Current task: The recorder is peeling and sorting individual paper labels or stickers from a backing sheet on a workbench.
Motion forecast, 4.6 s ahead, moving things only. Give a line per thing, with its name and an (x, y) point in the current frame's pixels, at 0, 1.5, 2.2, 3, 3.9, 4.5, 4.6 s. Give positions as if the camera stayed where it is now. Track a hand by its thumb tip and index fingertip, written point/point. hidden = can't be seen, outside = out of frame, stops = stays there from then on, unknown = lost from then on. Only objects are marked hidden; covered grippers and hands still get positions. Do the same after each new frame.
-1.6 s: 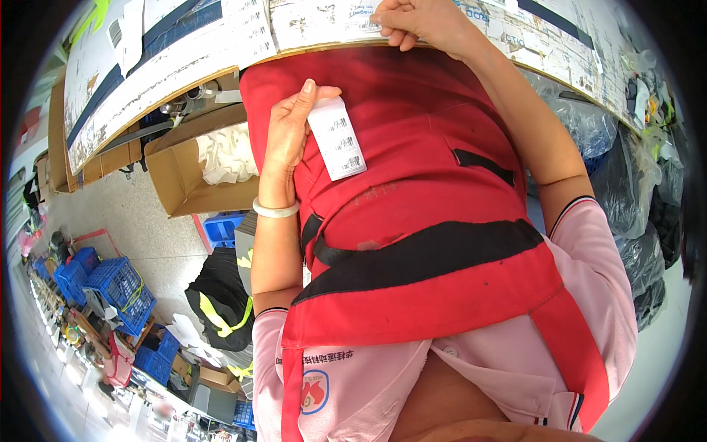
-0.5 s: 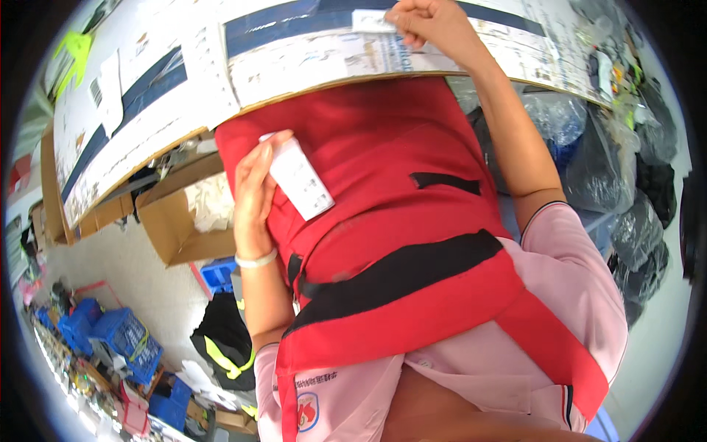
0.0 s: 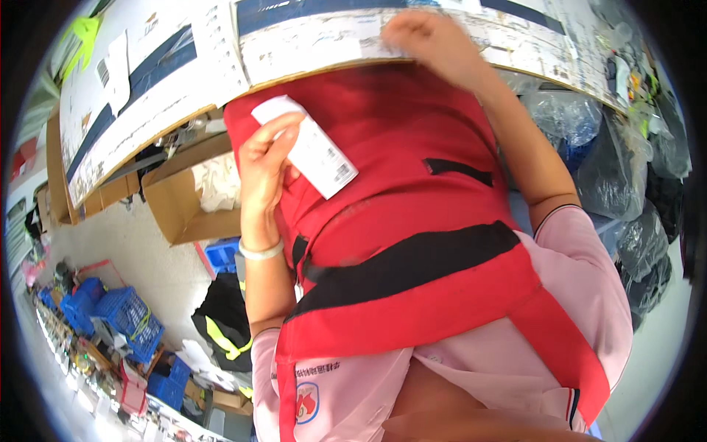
white label backing sheet: (312, 149) (318, 141) (316, 142) (313, 143) (300, 118) (303, 135) (304, 134)
small white barcode label: hidden (326, 47) (323, 49) outside hidden hidden hidden
small white barcode label: hidden hidden hidden hidden (307, 126) (329, 48) (328, 48)
left hand: (293, 130)/(300, 118) (295, 116)/(314, 121) (295, 117)/(313, 120) (292, 119)/(305, 116) (318, 135)/(321, 127) (285, 115)/(310, 124) (289, 117)/(310, 125)
right hand: (396, 39)/(395, 39) (343, 39)/(344, 46) (340, 42)/(344, 48) outside/(464, 6) (325, 116)/(329, 120) (349, 41)/(354, 47) (347, 38)/(352, 45)

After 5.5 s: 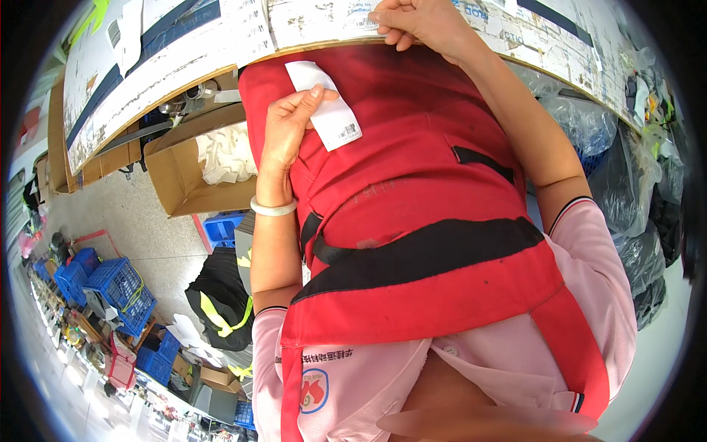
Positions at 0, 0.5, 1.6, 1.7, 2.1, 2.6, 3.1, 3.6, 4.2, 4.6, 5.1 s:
small white barcode label: (359, 22) (357, 23) (349, 81) (347, 83) (352, 78) (348, 76) (351, 83) (355, 84) stops
left hand: (318, 90)/(335, 98) (318, 90)/(333, 97) (323, 98)/(329, 99) (323, 99)/(329, 101) (328, 95)/(333, 98) (327, 93)/(332, 97) (333, 98)/(336, 102) (341, 102)/(341, 102) stops
right hand: (380, 15)/(381, 22) (380, 16)/(380, 25) (365, 50)/(362, 50) (363, 67)/(361, 70) (367, 62)/(370, 69) (369, 60)/(368, 61) (366, 74)/(367, 77) (364, 78)/(360, 79) (367, 67)/(363, 69) (364, 68)/(357, 69) (366, 79)/(362, 74)

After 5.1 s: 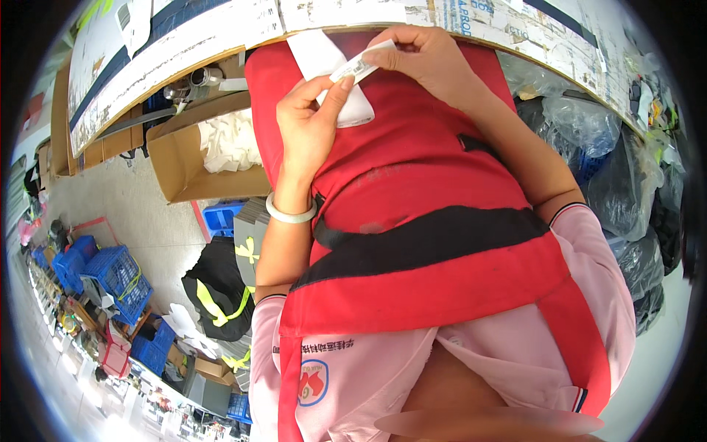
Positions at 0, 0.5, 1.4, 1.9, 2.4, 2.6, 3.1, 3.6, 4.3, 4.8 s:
white label backing sheet: (334, 80) (302, 74) (323, 87) (335, 90) (330, 87) (329, 85) (334, 92) stops
small white barcode label: (362, 63) (377, 80) hidden hidden hidden hidden hidden hidden hidden hidden
small white barcode label: hidden hidden hidden (350, 100) (351, 84) (351, 85) (370, 7) (362, 10) (362, 10) (372, 27)
left hand: (349, 85)/(347, 82) (336, 102)/(340, 85) (335, 97)/(326, 75) (306, 81)/(331, 71) (343, 89)/(346, 89) (345, 88)/(347, 91) (316, 75)/(338, 81) unknown
right hand: (373, 62)/(369, 58) (395, 77)/(379, 56) outside (364, 90)/(364, 93) (365, 65)/(360, 67) (366, 77)/(364, 75) outside/(394, 9) (383, 2)/(388, 12) (383, 2)/(385, 12) (390, 15)/(394, 20)

